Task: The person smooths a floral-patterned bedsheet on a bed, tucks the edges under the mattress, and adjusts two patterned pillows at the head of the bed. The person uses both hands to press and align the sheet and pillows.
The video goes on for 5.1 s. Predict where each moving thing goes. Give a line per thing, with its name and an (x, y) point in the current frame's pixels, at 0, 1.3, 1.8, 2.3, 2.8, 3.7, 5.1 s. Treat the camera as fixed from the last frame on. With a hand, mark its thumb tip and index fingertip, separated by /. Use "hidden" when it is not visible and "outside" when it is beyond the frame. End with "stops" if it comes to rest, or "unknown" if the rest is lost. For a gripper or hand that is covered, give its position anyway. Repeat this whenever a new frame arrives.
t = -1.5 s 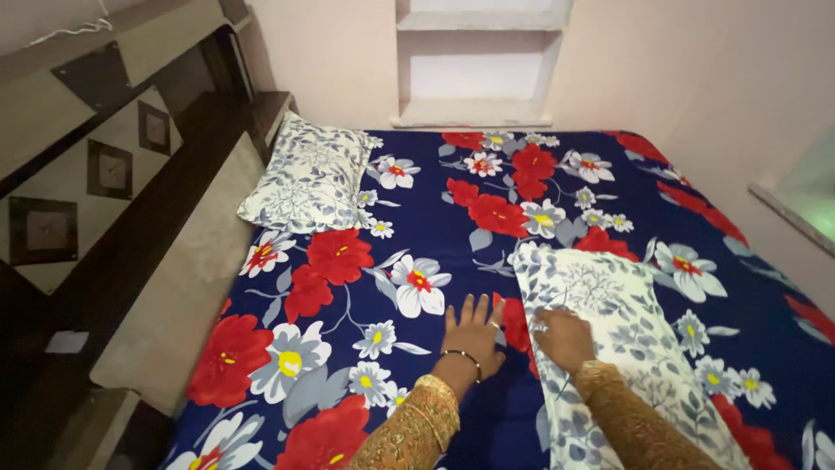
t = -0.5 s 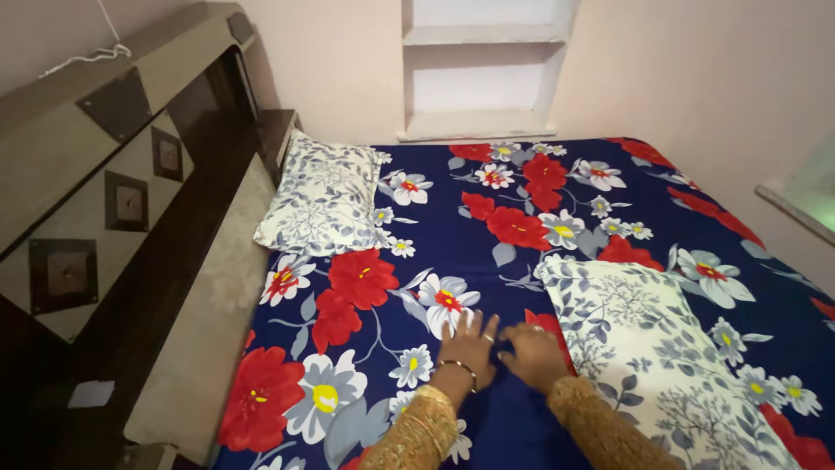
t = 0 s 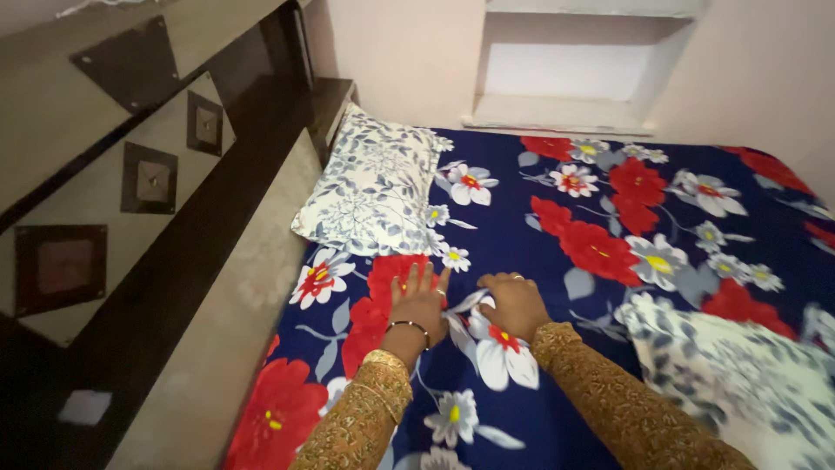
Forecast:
white pillow with grey leaf print: (372, 183) (379, 185) (387, 200) (456, 220) (477, 256) (491, 263) (486, 270)
left hand: (443, 321)/(446, 268) (397, 313)/(393, 289) (389, 328)/(380, 295) (448, 305)/(430, 305) (527, 321)/(497, 278) (536, 313)/(534, 314) (548, 301)/(561, 304)
right hand: (481, 309)/(481, 284) (418, 232)/(421, 241) (436, 242)/(448, 254) (529, 213)/(535, 230) (571, 282)/(568, 295) (578, 291)/(574, 283) (595, 282)/(592, 280)

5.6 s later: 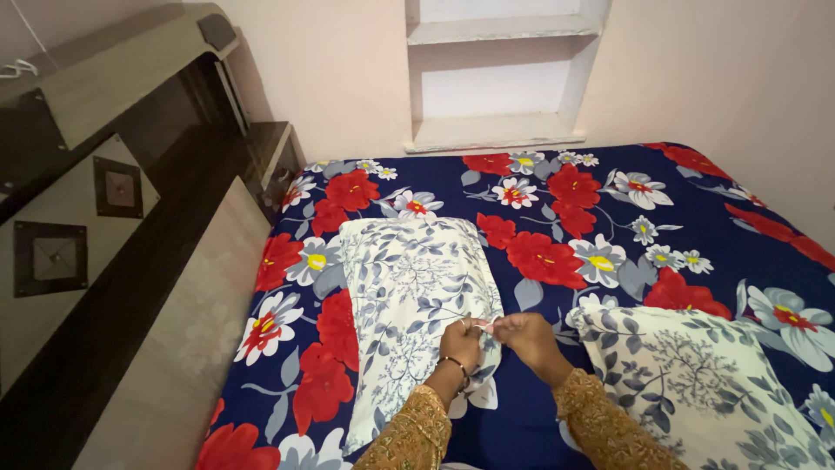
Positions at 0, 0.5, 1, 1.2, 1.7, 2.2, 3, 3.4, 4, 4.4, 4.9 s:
white pillow with grey leaf print: (415, 307) (420, 305) (417, 307) (417, 308) (417, 310) (556, 270) (516, 292) stops
left hand: (478, 326)/(488, 327) (478, 324)/(488, 328) (490, 341)/(500, 342) (497, 353)/(509, 356) (476, 346)/(485, 338) (477, 368)/(474, 361) (540, 382)/(542, 353) (638, 465)/(638, 439) outside outside outside
right hand: (494, 330)/(492, 330) (496, 337)/(498, 337) (517, 317)/(513, 319) (497, 329)/(504, 321) (512, 310)/(513, 307) (685, 162)/(693, 175) (556, 359)/(554, 359) (649, 437)/(639, 444) outside outside outside

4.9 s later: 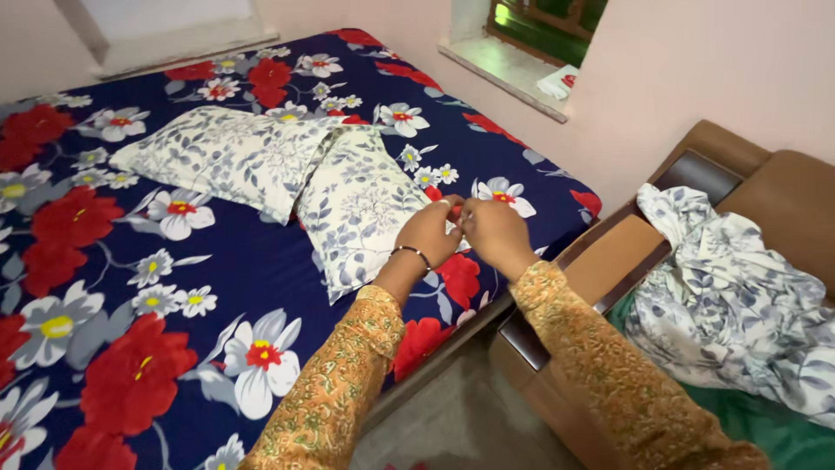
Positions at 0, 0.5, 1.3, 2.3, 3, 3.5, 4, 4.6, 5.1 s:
navy floral bedsheet: (248, 242) (248, 242) (248, 242) (155, 377) (153, 432) (177, 411) (193, 398) (194, 399) (197, 412)
left hand: (461, 228)/(464, 202) (381, 354)/(374, 342) outside/(247, 458) (230, 447)/(219, 428) outside outside outside outside outside
right hand: (465, 222)/(467, 218) (380, 344)/(376, 344) outside/(256, 455) (254, 439)/(235, 421) outside outside outside outside outside

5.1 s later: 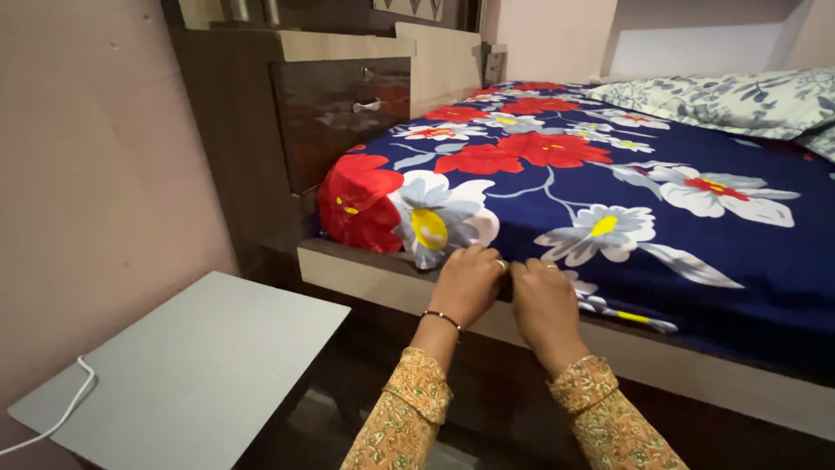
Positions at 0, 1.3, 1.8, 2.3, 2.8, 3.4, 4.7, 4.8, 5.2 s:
navy floral bedsheet: (600, 189) (567, 186) (558, 189) (555, 186) (560, 188) (572, 186) stops
left hand: (496, 276)/(499, 277) (410, 257)/(415, 260) (423, 262)/(418, 264) (379, 234)/(379, 236) (375, 238)/(367, 234) (395, 257)/(397, 255) (442, 273)/(424, 282) (440, 270)/(424, 279) (437, 262)/(423, 275)
right hand: (522, 281)/(517, 277) (439, 284)/(449, 278) (429, 285)/(451, 283) (429, 261)/(429, 253) (411, 264)/(410, 261) (405, 264)/(411, 270) (431, 307)/(446, 277) (432, 304)/(447, 279) (437, 289)/(451, 289)

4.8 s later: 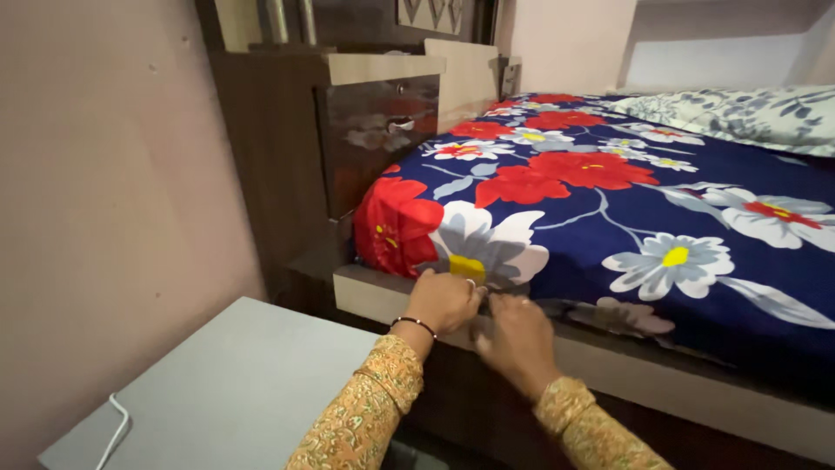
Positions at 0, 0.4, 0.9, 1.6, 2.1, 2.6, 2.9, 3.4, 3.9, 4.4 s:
navy floral bedsheet: (613, 202) (615, 205) (615, 201) (594, 207) (586, 208) (576, 196) (590, 196) (613, 199) (618, 202) (638, 194)
left hand: (481, 289)/(463, 298) (479, 282)/(463, 294) (469, 274)/(462, 287) (373, 232)/(368, 236) (370, 238)/(372, 245) (394, 245)/(393, 253) (403, 260)/(393, 274) (453, 275)/(454, 276) (464, 285)/(450, 289) (518, 298)/(516, 287)
right hand: (476, 325)/(490, 300) (479, 309)/(492, 309) (471, 318)/(477, 282) (441, 327)/(470, 297) (413, 311)/(410, 270) (394, 293)/(405, 279) (412, 294)/(423, 266) (455, 314)/(472, 301) (508, 334)/(530, 302) (525, 326)/(535, 289)

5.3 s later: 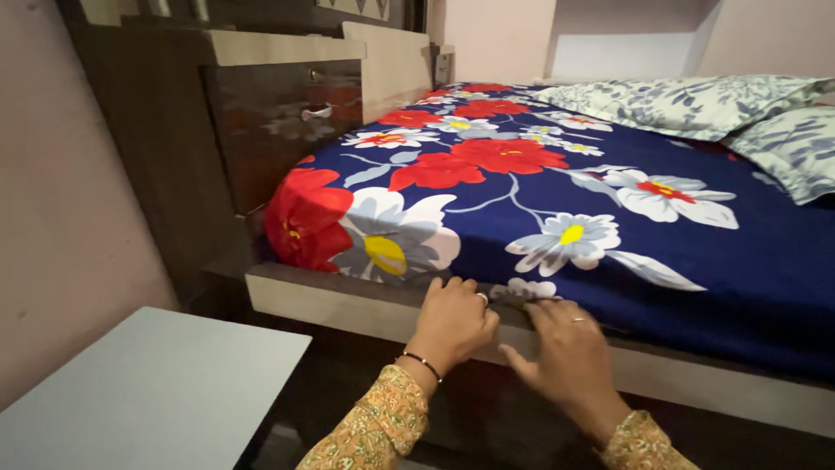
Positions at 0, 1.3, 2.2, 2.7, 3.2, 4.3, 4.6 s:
navy floral bedsheet: (574, 196) (626, 210) (666, 202) (661, 212) (661, 213) (713, 218) (736, 228)
left hand: (492, 310)/(474, 313) (586, 331)/(581, 326) (637, 322)/(633, 314) (657, 365)/(643, 353) (696, 363)/(663, 351) (771, 401)/(748, 357) (808, 419)/(756, 357)
right hand: (507, 349)/(531, 305) (577, 369)/(590, 334) (623, 359)/(641, 322) (654, 384)/(683, 340) (702, 401)/(727, 358) (770, 402)/(774, 356) (790, 425)/(818, 374)

